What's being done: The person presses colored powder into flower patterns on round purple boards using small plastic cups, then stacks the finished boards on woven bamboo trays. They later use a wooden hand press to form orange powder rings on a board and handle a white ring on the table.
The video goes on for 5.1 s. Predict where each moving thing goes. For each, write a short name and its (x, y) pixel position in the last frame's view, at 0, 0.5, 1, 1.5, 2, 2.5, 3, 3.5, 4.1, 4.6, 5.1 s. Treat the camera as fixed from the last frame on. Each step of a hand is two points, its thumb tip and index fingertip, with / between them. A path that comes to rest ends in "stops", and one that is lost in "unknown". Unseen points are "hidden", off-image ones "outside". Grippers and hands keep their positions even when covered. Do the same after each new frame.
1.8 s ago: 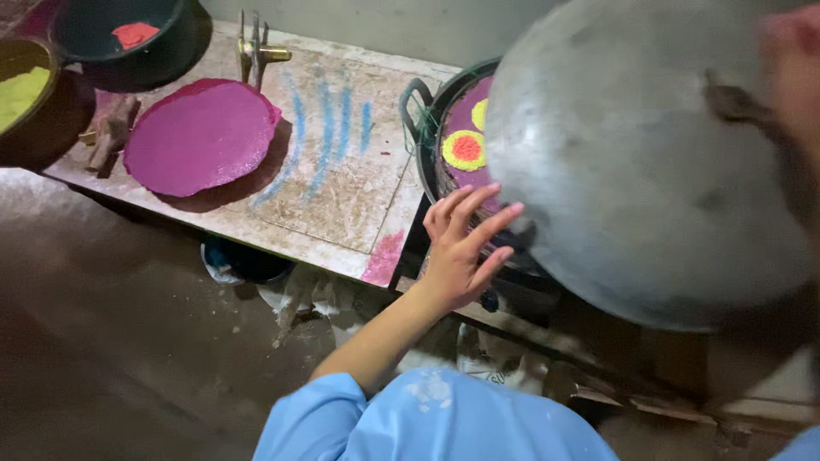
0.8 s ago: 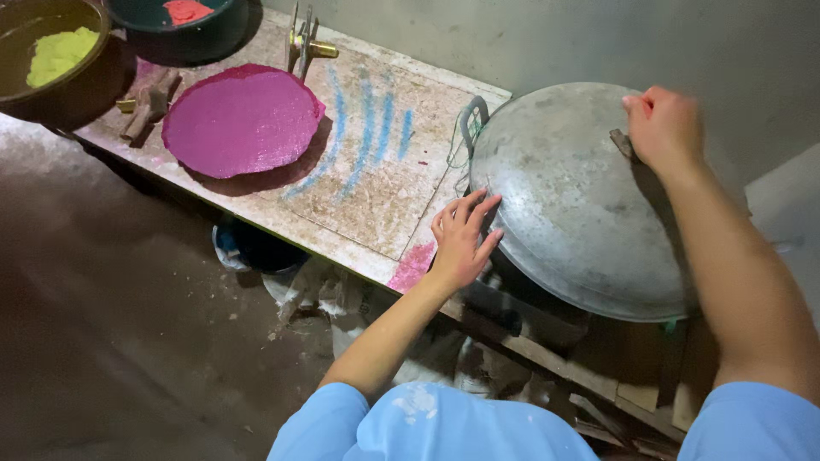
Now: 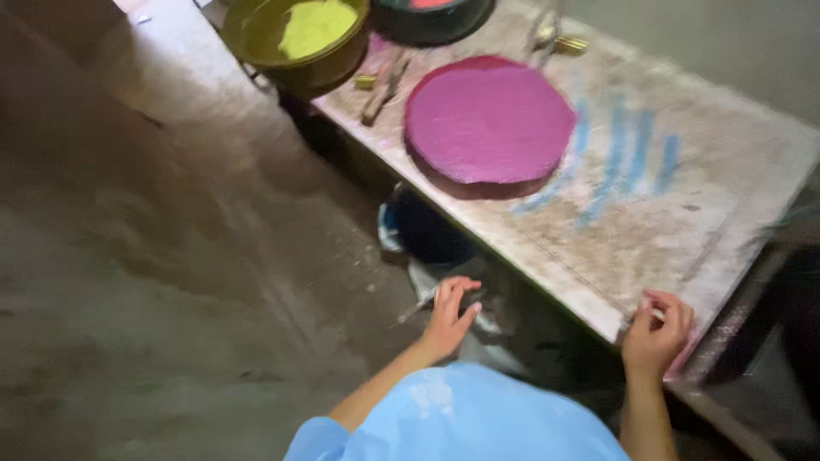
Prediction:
round purple mesh board: (489, 122) (489, 122) (488, 128) (446, 94) stops
wooden hand press with brass barrel and orange dough: (383, 87) (383, 87) (383, 87) (383, 87) (385, 99) (541, 113) (503, 66) (287, 11) outside outside outside
white plastic ring: hidden (386, 99) (386, 99) (386, 99) (389, 108) (392, 117) (414, 97) stops
left hand: (477, 303)/(474, 281) (404, 229)/(405, 212) (441, 158)/(427, 137) (375, 126)/(373, 101) (384, 146)/(386, 138) (392, 125)/(393, 118) (411, 100)/(411, 94) (306, 82)/(341, 68) (279, 28)/(295, 27) (356, 16)/(362, 30) outside
right hand: (639, 296)/(643, 285) (534, 208)/(542, 190) (487, 167)/(501, 142) (393, 157)/(405, 152) (386, 146)/(396, 146) (516, 181)/(534, 180) (488, 139)/(504, 138) (349, 69)/(356, 51) (356, 65)/(365, 65) outside (417, 45)/(429, 46)

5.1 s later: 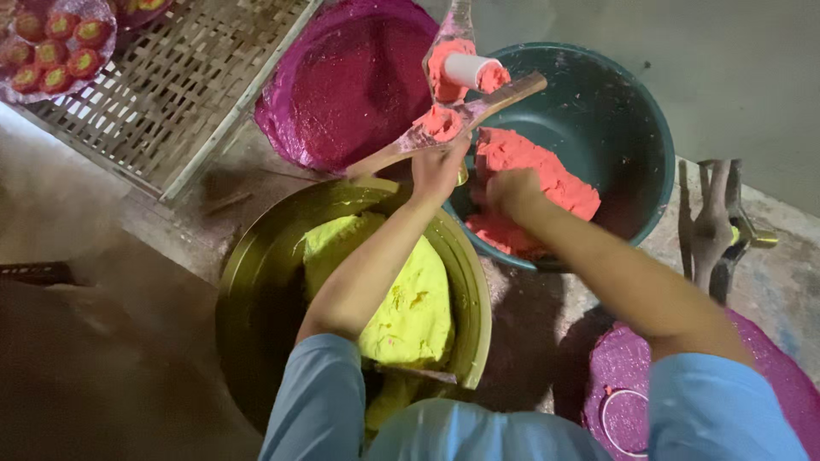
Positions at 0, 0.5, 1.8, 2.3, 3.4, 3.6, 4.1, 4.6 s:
wooden hand press with brass barrel and orange dough: (446, 118) (444, 127) (497, 180) (478, 159) (522, 184) (499, 216) (483, 200) (476, 178)
metal spoon with orange dough: hidden hidden (600, 207) (552, 205) (567, 227) (564, 225) (554, 217) (529, 183)
left hand: (464, 138)/(465, 137) (467, 144)/(468, 138) (499, 197)/(510, 157) (484, 196)/(478, 176) (499, 194)/(501, 147) (503, 239)/(516, 205) (500, 228)/(498, 170) (482, 196)/(478, 155)
right hand: (487, 195)/(502, 190) (503, 154)/(510, 151) (618, 211)/(603, 211) (604, 237)/(590, 218) (579, 243)/(561, 231) (553, 263)/(549, 252) (618, 234)/(598, 222) (574, 230)/(567, 196)

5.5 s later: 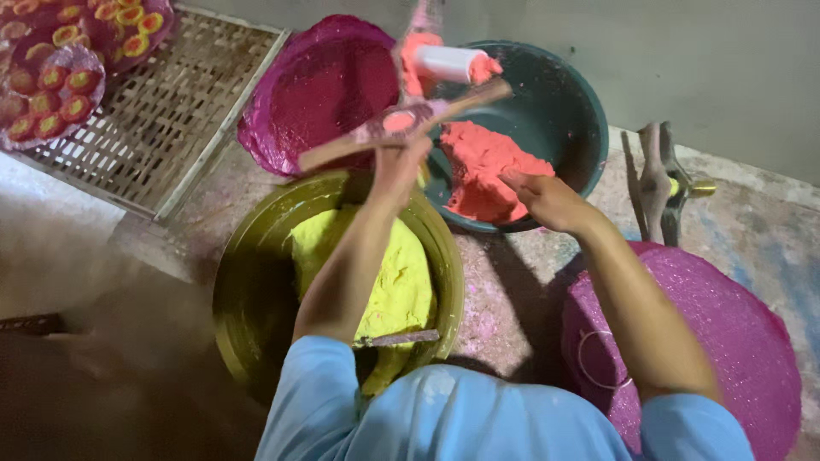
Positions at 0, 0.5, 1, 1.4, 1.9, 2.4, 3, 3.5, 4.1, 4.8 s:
round purple mesh board: (689, 348) (689, 348) (689, 348) (689, 348) (689, 348) (689, 348) (689, 348) (689, 348) (689, 348) (682, 370)
wooden hand press with brass barrel and orange dough: (405, 115) outside outside outside (788, 420) (790, 414) (745, 419) outside outside outside
white plastic ring: (605, 360) (605, 360) (605, 360) (605, 360) (605, 360) (605, 360) (605, 360) (605, 360) (607, 372) (626, 328)
metal spoon with orange dough: (494, 202) (498, 223) stops
left hand: (429, 148)/(427, 143) (576, 360)/(573, 325) (656, 429)/(690, 389) (572, 340)/(664, 289) (528, 273)/(547, 269) (543, 275)/(563, 276) (529, 277)/(547, 281) (596, 390)/(591, 312) (586, 399)/(598, 330) (550, 308)/(541, 275)
right hand: (515, 183)/(508, 161) (758, 367)/outside outside/(767, 417) (770, 452)/(706, 458) (695, 386)/(694, 432) (694, 386)/(707, 426) (670, 386)/(688, 430) outside/(756, 408) outside outside

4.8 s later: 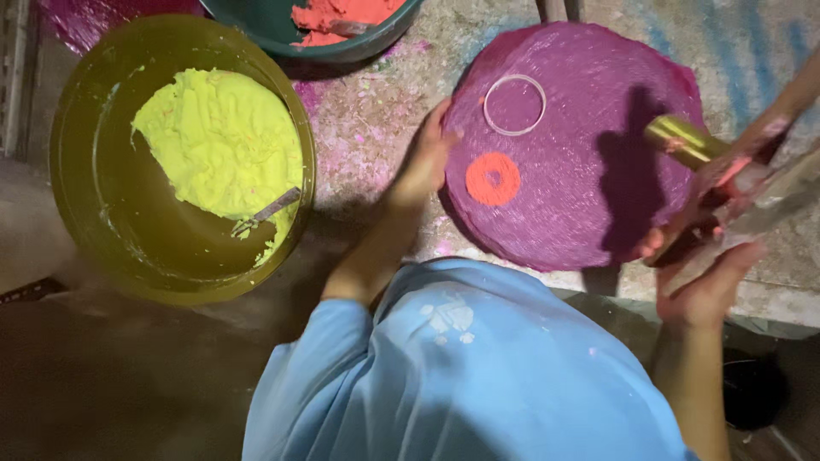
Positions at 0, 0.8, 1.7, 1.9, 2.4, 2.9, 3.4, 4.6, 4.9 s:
round purple mesh board: (573, 147) (572, 137) (766, 113) (817, 143) (792, 94) (800, 85) stops
wooden hand press with brass barrel and orange dough: (737, 190) (749, 197) (766, 212) (772, 217) stops
white plastic ring: (515, 105) (515, 105) (532, 115) (561, 144) (552, 161) (537, 161) hidden (506, 133) (509, 114)
blue square dish of white powder: hidden hidden (580, 148) (580, 148) (580, 148) (563, 148) (550, 139) (541, 147) (541, 147)
left hand: (464, 129)/(453, 95) (455, 133)/(450, 129) (532, 141)/(532, 124) (558, 178)/(564, 162) (517, 136)/(525, 100) (492, 163)/(506, 124) (485, 160)/(489, 122) (505, 116)/(520, 125) (507, 122)/(521, 124)
right hand: (765, 253)/(704, 222) (714, 226)/(776, 231) (795, 233)/(819, 215) outside outside (518, 186)/(570, 136) (513, 172)/(544, 122) (536, 146)/(539, 134) (529, 159)/(524, 150)

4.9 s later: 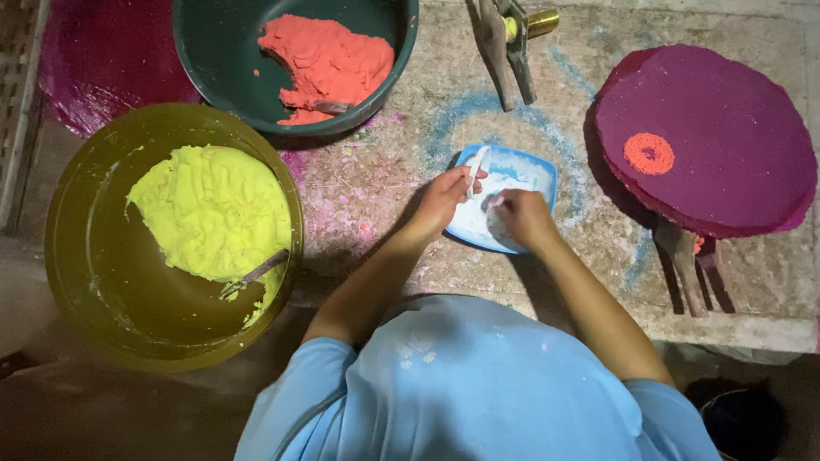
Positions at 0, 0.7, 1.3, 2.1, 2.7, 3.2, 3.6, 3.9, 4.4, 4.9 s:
round purple mesh board: (705, 141) (705, 141) (705, 141) (705, 141) (651, 132) (508, 185) stops
wooden hand press with brass barrel and orange dough: (684, 254) (684, 254) (684, 254) (684, 254) (684, 254) (684, 254) (684, 254) (677, 241) (485, 242) (437, 213)
white plastic ring: (475, 170) (507, 171) (483, 164) (477, 192) (437, 168) (455, 216) (455, 223) stops
left hand: (473, 179)/(486, 179) (486, 178)/(493, 165) (482, 169)/(495, 161) (476, 208)/(485, 201) (429, 209)/(438, 198) (435, 246)/(450, 239) (449, 253)/(429, 196) (458, 254)/(444, 198) (410, 157)/(456, 130) (350, 145)/(383, 155)
right hand: (497, 209)/(492, 201) (505, 198)/(500, 191) (504, 199)/(498, 191) (638, 202)/(633, 199) (635, 245)/(644, 222) (581, 270)/(572, 268) (670, 275)/(743, 255) (675, 268)/(716, 259) (611, 259)/(588, 266) (513, 213)/(531, 235)

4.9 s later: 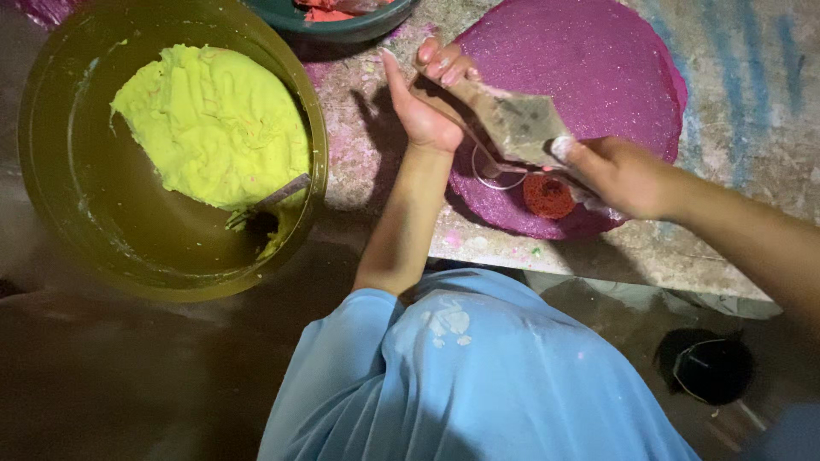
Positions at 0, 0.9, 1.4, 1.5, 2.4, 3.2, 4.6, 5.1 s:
wooden hand press with brass barrel and orange dough: (519, 128) (510, 131) (561, 96) (582, 86) (423, 242) (278, 9) outside outside
metal spoon with orange dough: (359, 4) (359, 4) (359, 4) (359, 4) (359, 4) hidden outside outside
left hand: (383, 52)/(423, 66) (397, 52)/(430, 74) (453, 69)/(473, 48) (497, 119)/(482, 82) (423, 243)/(448, 206) (315, 106)/(336, 107) outside outside
right hand: (567, 147)/(575, 175) (557, 150)/(561, 179) (599, 120)/(594, 122) (608, 118)/(600, 135) (505, 217)/(504, 152) outside outside outside

